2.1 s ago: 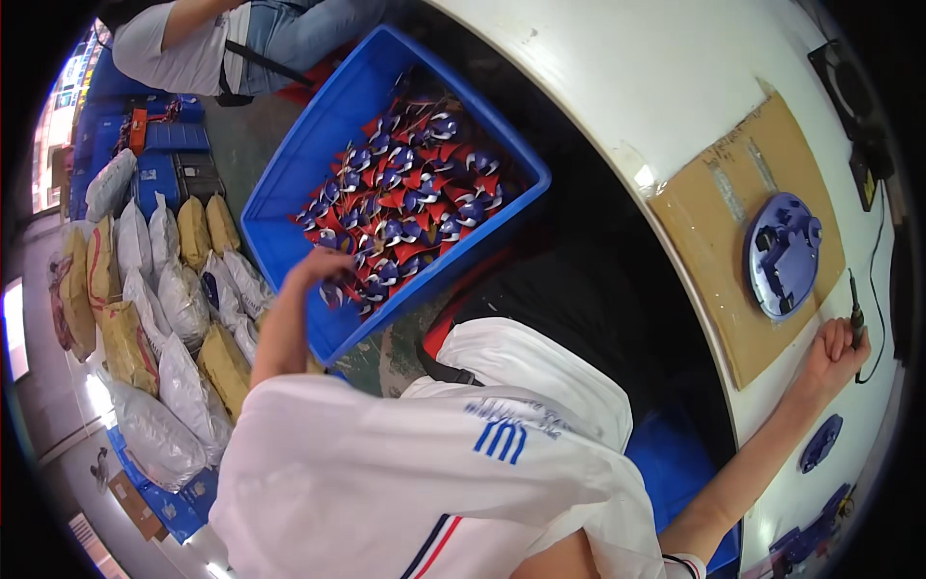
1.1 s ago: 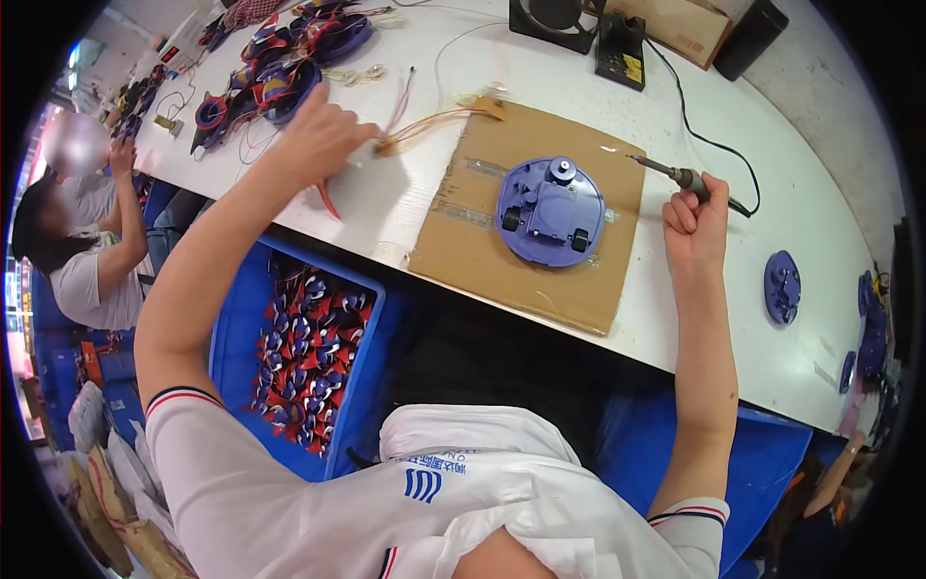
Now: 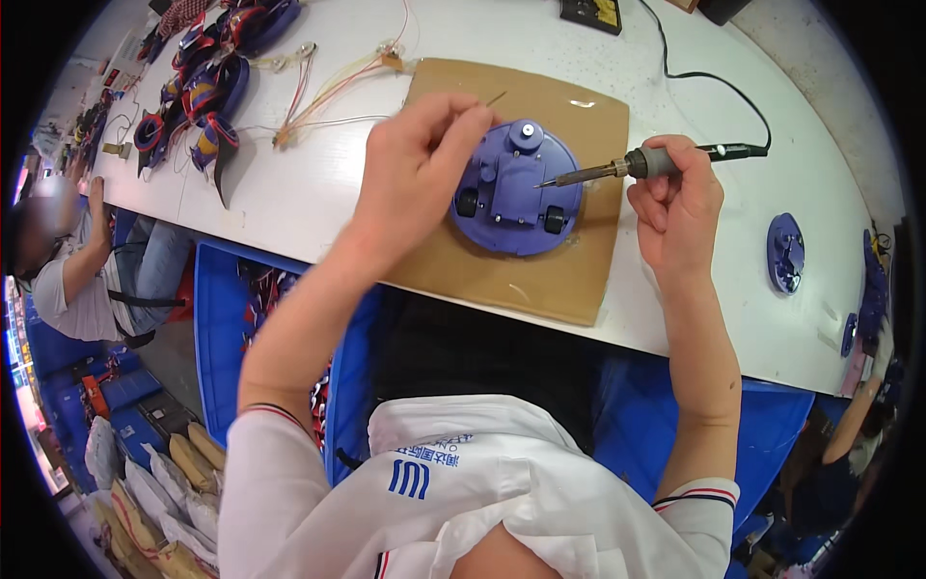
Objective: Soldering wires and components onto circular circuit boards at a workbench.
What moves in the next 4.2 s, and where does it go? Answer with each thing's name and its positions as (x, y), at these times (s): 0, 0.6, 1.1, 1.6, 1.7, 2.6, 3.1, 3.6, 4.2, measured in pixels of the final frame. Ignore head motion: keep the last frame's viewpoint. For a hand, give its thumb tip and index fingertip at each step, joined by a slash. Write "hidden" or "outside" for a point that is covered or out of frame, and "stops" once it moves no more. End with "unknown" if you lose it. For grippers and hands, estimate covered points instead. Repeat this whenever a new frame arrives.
soldering iron: (651, 162) (618, 181) (617, 183) (615, 184) (619, 180) (630, 176) (638, 173) (652, 168) hidden
left hand: (483, 128)/(487, 136) (469, 244)/(470, 247) (471, 244)/(471, 261) (471, 245)/(470, 263) (471, 243)/(470, 260) (472, 241)/(472, 258) (476, 245)/(474, 254) (396, 7)/(382, 16) (457, 22)/(464, 22)
right hand: (677, 144)/(652, 144) (646, 159)/(620, 157) unknown

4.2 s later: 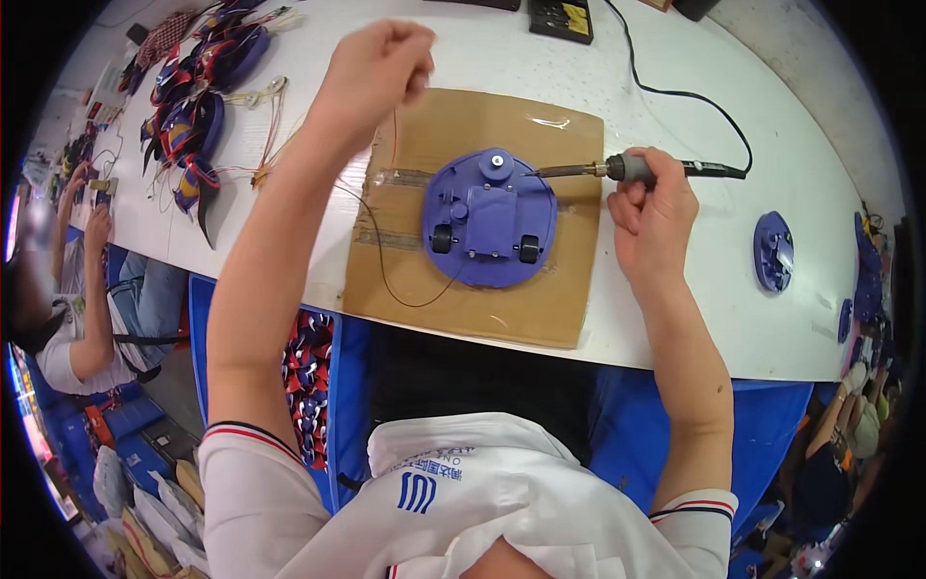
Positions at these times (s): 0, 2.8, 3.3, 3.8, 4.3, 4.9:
soldering iron: hidden (628, 173) (645, 160) stops
round purple wheeled base: (489, 219) (489, 219) (488, 215) (367, 171) (349, 170) (256, 118)
red and blue toy shell with wires: (192, 187) hidden (192, 190) (192, 190) (183, 191) (196, 139)

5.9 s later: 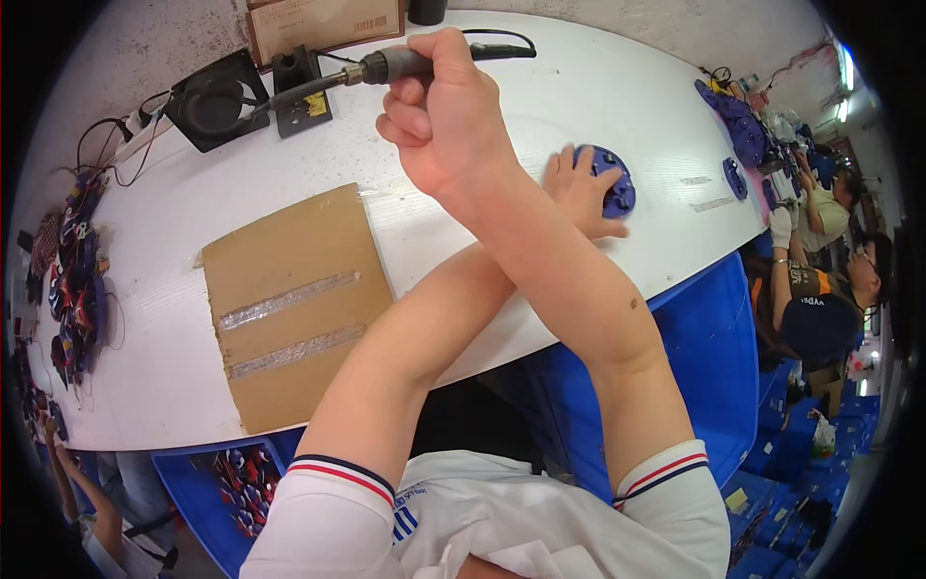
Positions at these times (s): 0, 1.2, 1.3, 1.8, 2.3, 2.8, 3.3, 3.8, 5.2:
soldering iron: (394, 64) (449, 148) (471, 145) (487, 121) (468, 141) (439, 168) (427, 176) (425, 180) (389, 222)
round purple wheeled base: (603, 182) (295, 333) stops
red and blue toy shell with wires: hidden hidden hidden hidden (297, 565) (132, 535) (107, 327) (92, 335) (109, 396)
left hand: (612, 224)/(608, 159) (190, 397)/(153, 370) (173, 416)/(152, 396) (314, 552)/(280, 550) (308, 569)/(289, 569) (141, 552)/(111, 493) (123, 333)/(101, 284) (128, 359)/(133, 328) (188, 294)/(189, 288)
right hand: (428, 41)/(410, 58) (457, 139)/(443, 151) (465, 137)/(453, 149) (488, 120)/(491, 124) (477, 132)/(470, 140) (444, 153)/(434, 166) (438, 158)/(429, 172) (438, 162)/(424, 174) (405, 191)/(383, 205)

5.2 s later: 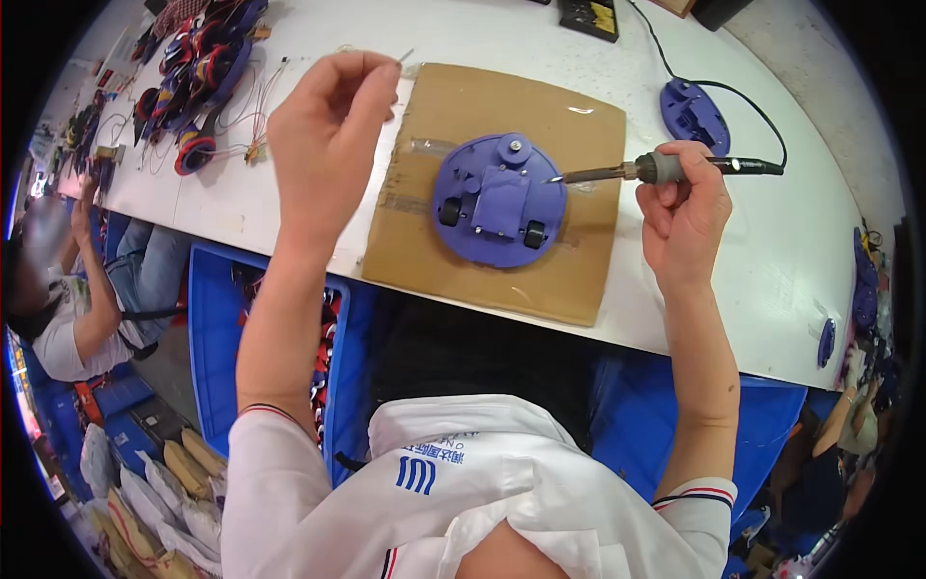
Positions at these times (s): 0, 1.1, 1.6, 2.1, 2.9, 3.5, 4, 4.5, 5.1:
soldering iron: (660, 168) hidden (600, 200) (609, 196) (624, 190) (636, 181) (642, 175) stops
red and blue toy shell with wires: (197, 149) (197, 165) (197, 167) (199, 168) (183, 157) (198, 152) (200, 146) (190, 145) (198, 147)
left hand: (403, 86)/(404, 81) (452, 254)/(450, 268) (455, 252)/(453, 266) (458, 252)/(457, 266) (263, 97)/(239, 99) (302, 169)/(298, 165) (282, 116)/(268, 128) (252, 128)/(237, 128) (333, 192)/(334, 184)

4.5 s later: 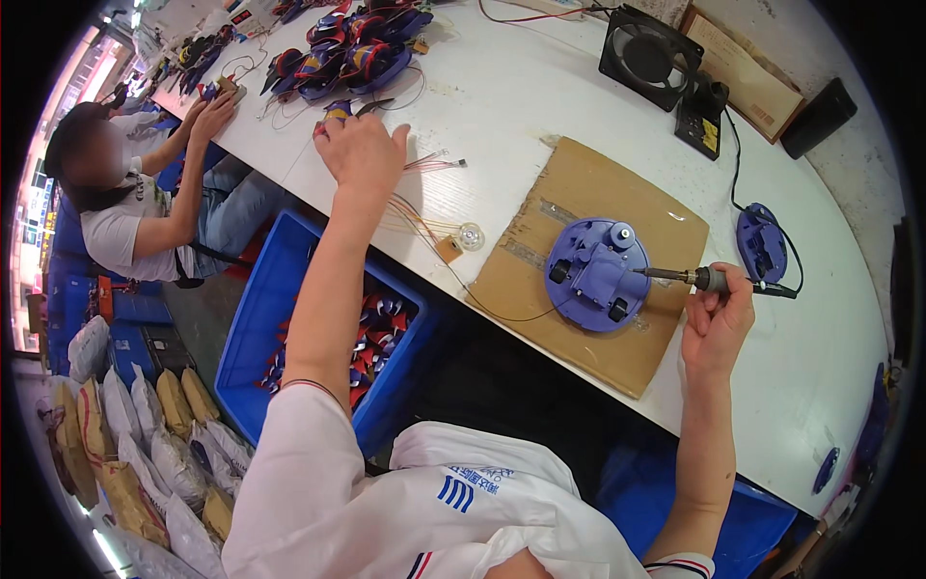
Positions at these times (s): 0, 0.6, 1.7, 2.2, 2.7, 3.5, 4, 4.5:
red and blue toy shell with wires: (337, 117) (366, 125) (476, 148) (500, 152) stops
left hand: (399, 130)/(385, 123) (464, 216)/(466, 209) (591, 232)/(596, 219) (594, 261)/(599, 257) stops

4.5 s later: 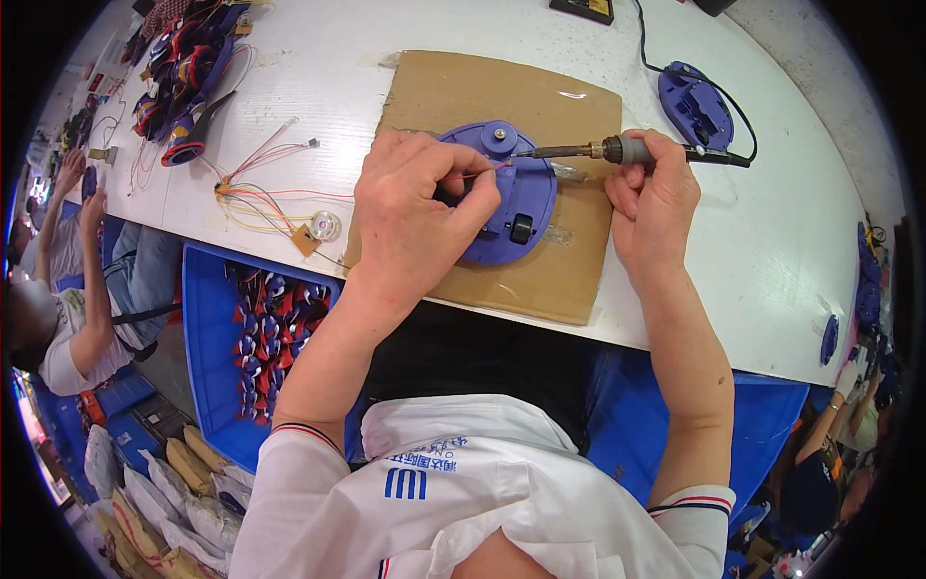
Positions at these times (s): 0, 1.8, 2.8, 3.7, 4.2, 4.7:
soldering iron: hidden hidden (652, 133) (703, 135) (683, 141) (693, 133)
round purple wheeled base: (492, 191) (492, 191) (228, 24) (215, 47) (215, 47) hidden
round purple wheeled base: (696, 107) (696, 107) (696, 107) (506, 202) (504, 188) (511, 185)
red and blue toy shell with wires: (187, 140) (209, 144) (201, 45) (173, 63) (173, 63) hidden
left hand: (474, 178)/(479, 178) (302, 119)/(239, 100) (224, 63)/(178, 62) (492, 276)/(512, 127) (517, 265)/(478, 125) (214, 289)/(226, 294)

